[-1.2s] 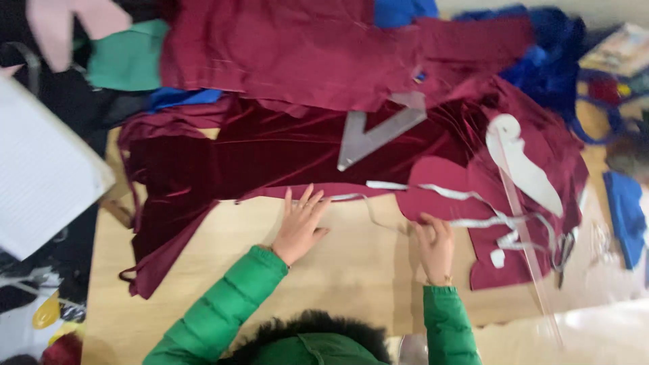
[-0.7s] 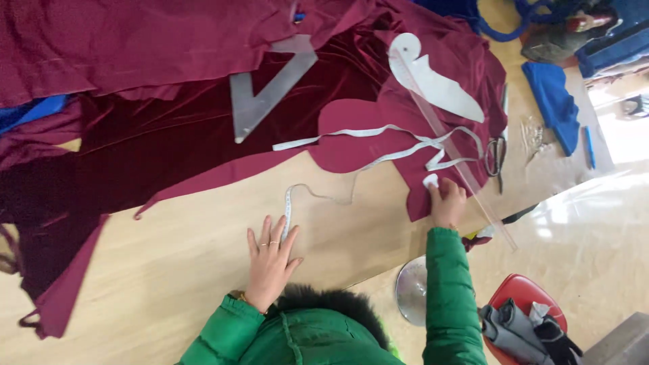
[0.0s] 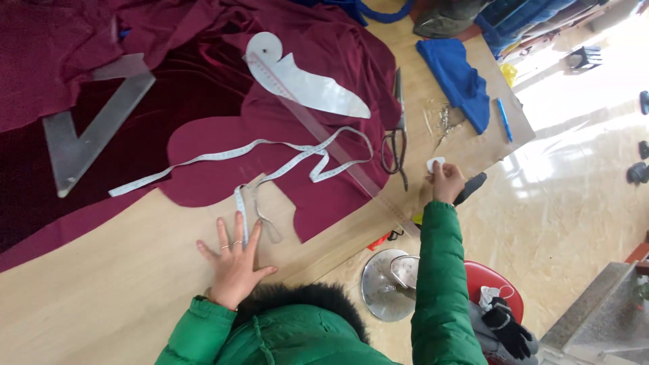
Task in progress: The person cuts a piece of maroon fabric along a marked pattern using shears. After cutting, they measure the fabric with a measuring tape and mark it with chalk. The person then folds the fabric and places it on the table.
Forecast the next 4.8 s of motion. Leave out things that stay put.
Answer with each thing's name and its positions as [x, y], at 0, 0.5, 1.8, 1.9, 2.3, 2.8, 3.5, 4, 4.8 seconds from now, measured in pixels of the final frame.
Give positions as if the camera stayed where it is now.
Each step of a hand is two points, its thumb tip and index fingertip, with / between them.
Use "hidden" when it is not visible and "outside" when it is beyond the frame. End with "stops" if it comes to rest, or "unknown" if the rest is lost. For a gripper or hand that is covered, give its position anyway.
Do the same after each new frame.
white measuring tape: [294, 160] [294, 160] [294, 160] [294, 160] [304, 161] [286, 174] [242, 180] stops
maroon fabric piece with long narrow strip: [71, 225] [71, 225] [71, 225] [71, 225] [71, 225] [71, 225] [83, 284] [94, 299] [91, 298]
tailor's shears: [396, 134] [396, 134] [396, 134] [396, 134] [396, 134] [396, 134] [396, 134] [398, 145] [339, 184]
left hand: [277, 271]/[259, 223] [282, 269]/[262, 217] [281, 269]/[260, 217] [280, 271]/[259, 219] [277, 271]/[269, 227] [90, 281]/[75, 268] [2, 353]/[3, 352] outside outside
right hand: [437, 160]/[438, 167] [433, 154]/[437, 159] [446, 158]/[450, 159] [447, 157]/[458, 158] [307, 189]/[306, 175] [228, 207]/[222, 201] [347, 199]/[360, 188] [396, 168]/[409, 157] [352, 206]/[332, 212]

